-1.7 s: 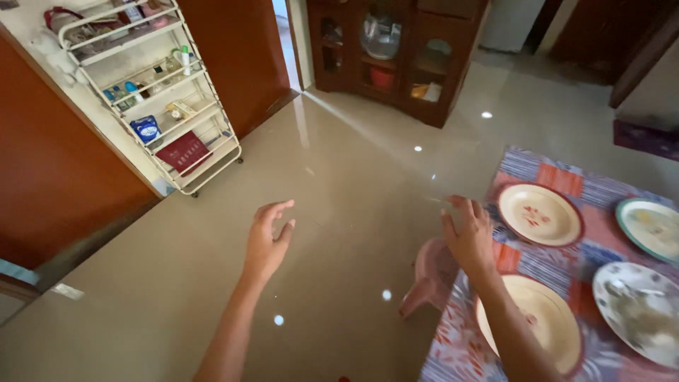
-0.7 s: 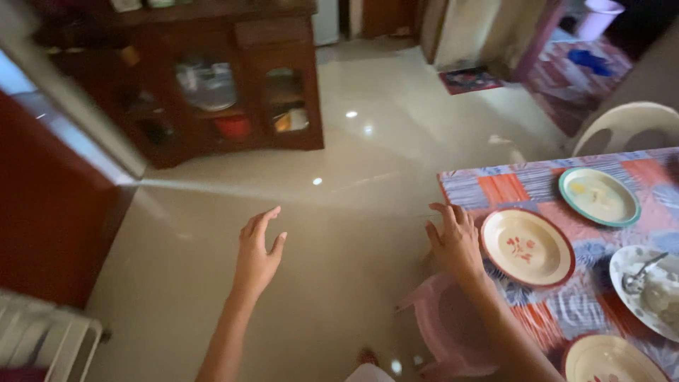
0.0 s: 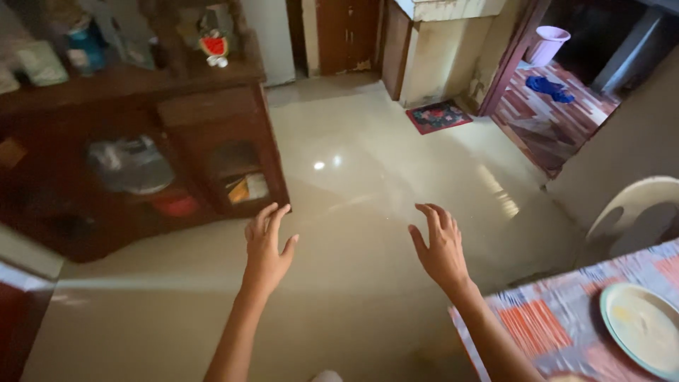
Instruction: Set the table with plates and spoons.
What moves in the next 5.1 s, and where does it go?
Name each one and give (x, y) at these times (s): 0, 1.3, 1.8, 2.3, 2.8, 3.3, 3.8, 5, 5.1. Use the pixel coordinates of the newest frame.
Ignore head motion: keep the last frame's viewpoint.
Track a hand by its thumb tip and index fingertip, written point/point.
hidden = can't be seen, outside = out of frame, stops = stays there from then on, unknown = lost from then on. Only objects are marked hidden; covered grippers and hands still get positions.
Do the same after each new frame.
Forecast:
left hand: (296, 237)/(286, 205) (340, 66)/(324, 40) (321, 25)/(307, 1) outside outside outside outside outside outside
right hand: (411, 227)/(419, 204) (370, 61)/(379, 35) (346, 19)/outside outside outside outside outside outside outside

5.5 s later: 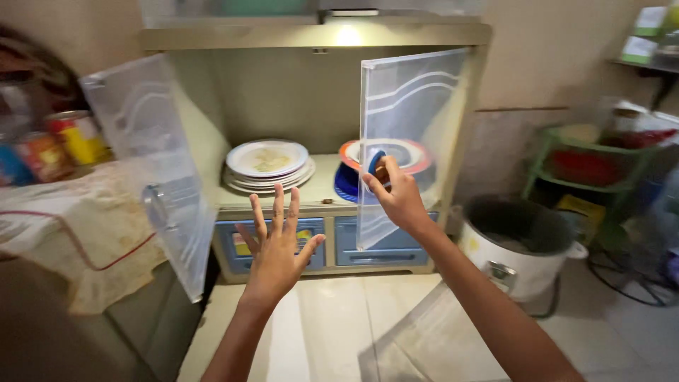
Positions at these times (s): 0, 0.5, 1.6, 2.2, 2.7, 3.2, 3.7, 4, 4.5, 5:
clear plastic cabinet door with blue handle: (408, 143) (397, 129) stops
clear plastic cabinet door with blue handle: (154, 175) (154, 175) (154, 175) (246, 165) (271, 135) (303, 111) (308, 124) (319, 122) stops
left hand: (324, 238)/(295, 189) (285, 253)/(247, 208) (238, 232)/(198, 212) (278, 214)/(258, 201) (327, 184)/(314, 168) (361, 162)/(360, 133) (367, 171)/(364, 140) (362, 180)/(363, 155) (338, 205)/(339, 187) (343, 219)/(343, 204)
right hand: (365, 175)/(376, 173) (327, 156)/(337, 149) (367, 180)/(370, 160) (381, 189)/(381, 174) (411, 191)/(411, 177) (459, 187)/(460, 172) (469, 198)/(469, 183) (473, 197)/(472, 182) (475, 210)/(476, 194) (461, 224)/(462, 211)

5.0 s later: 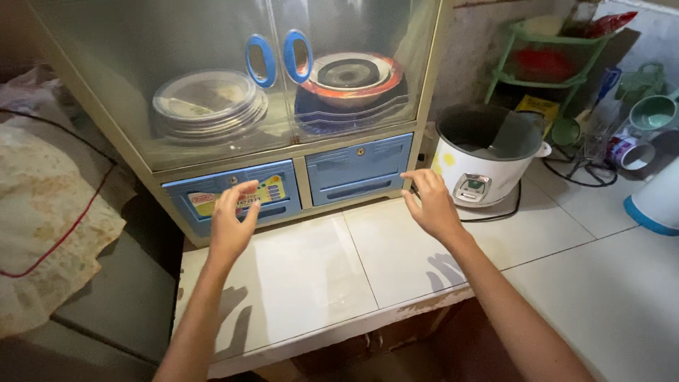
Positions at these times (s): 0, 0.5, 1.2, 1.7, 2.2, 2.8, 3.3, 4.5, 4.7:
plain blue plastic drawer: (359, 170) (359, 170) (321, 167) (330, 174) (334, 187) (333, 205) (333, 205) (348, 246) (352, 255)
left hand: (258, 204)/(255, 184) (263, 201)/(261, 183) (268, 209)/(268, 195) (270, 201)/(274, 188) (266, 201)/(266, 186) (266, 198)/(263, 185) (273, 183)/(264, 177) (273, 205)/(267, 210) (271, 217)/(266, 221)
right hand: (404, 194)/(405, 178) (352, 190)/(353, 180) (333, 174)/(329, 184) (343, 184)/(341, 195) (348, 199)/(342, 204) (358, 222)/(364, 227) (400, 159)/(406, 154) (389, 186)/(396, 183) (395, 193)/(402, 190)

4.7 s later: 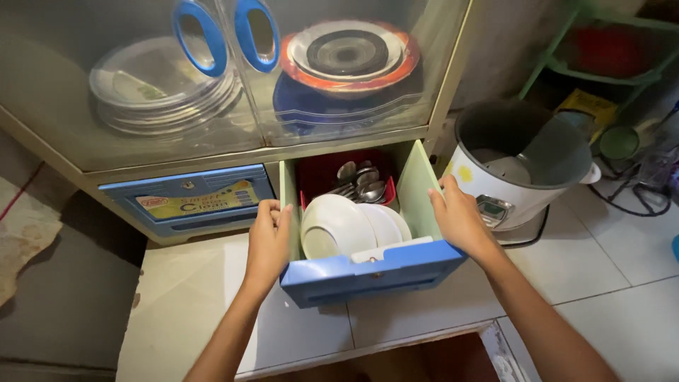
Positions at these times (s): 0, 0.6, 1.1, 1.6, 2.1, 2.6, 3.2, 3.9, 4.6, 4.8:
plain blue plastic drawer: (371, 271) (373, 301) (366, 316) stops
metal spoon: hidden hidden hidden hidden hidden hidden (326, 232) (332, 228) (354, 242) (397, 238)
left hand: (288, 208)/(283, 211) (286, 247)/(280, 247) (280, 224)/(267, 208) (327, 227)/(324, 216) (324, 256)/(323, 243) (314, 262)/(318, 247) (303, 233)/(306, 231) (314, 257)/(314, 255) (338, 273)/(341, 270) (387, 274)/(385, 267)
right hand: (431, 191)/(440, 187) (437, 218)/(445, 215) (436, 204)/(442, 186) (383, 228)/(384, 220) (380, 242)/(380, 232) (378, 244)/(381, 233) (380, 243)/(383, 230) (404, 244)/(403, 237) (451, 242)/(450, 238) (477, 253)/(473, 254)

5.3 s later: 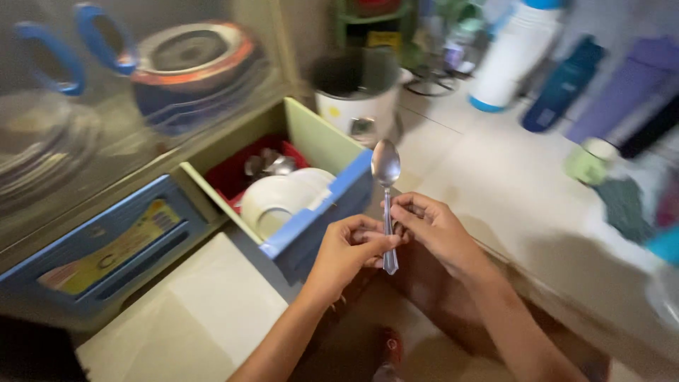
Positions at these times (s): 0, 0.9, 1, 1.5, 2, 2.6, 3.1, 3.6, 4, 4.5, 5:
metal spoon: (387, 206) outside outside hidden hidden hidden hidden hidden hidden hidden hidden
left hand: (390, 239)/(388, 234) outside outside unknown
right hand: (395, 211)/(386, 211) outside outside unknown

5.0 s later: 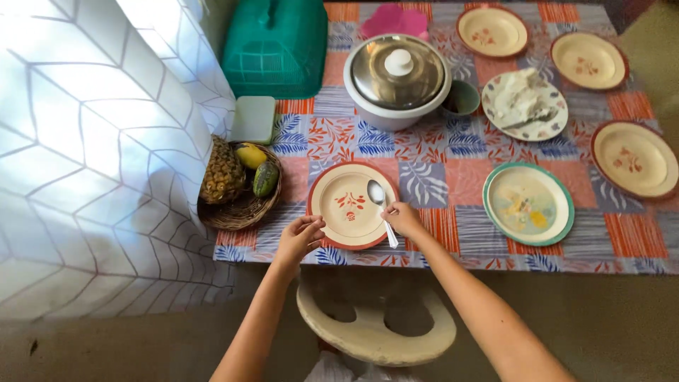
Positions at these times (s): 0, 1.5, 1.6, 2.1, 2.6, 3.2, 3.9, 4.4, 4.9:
left hand: (318, 222)/(320, 219) (315, 225)/(319, 224) (317, 224)/(322, 222) (344, 220)/(350, 217) (437, 284)/(443, 281) outside unknown
right hand: (381, 214)/(385, 215) (385, 209)/(394, 209) (391, 210)/(397, 210) (459, 233)/(464, 237) outside outside unknown

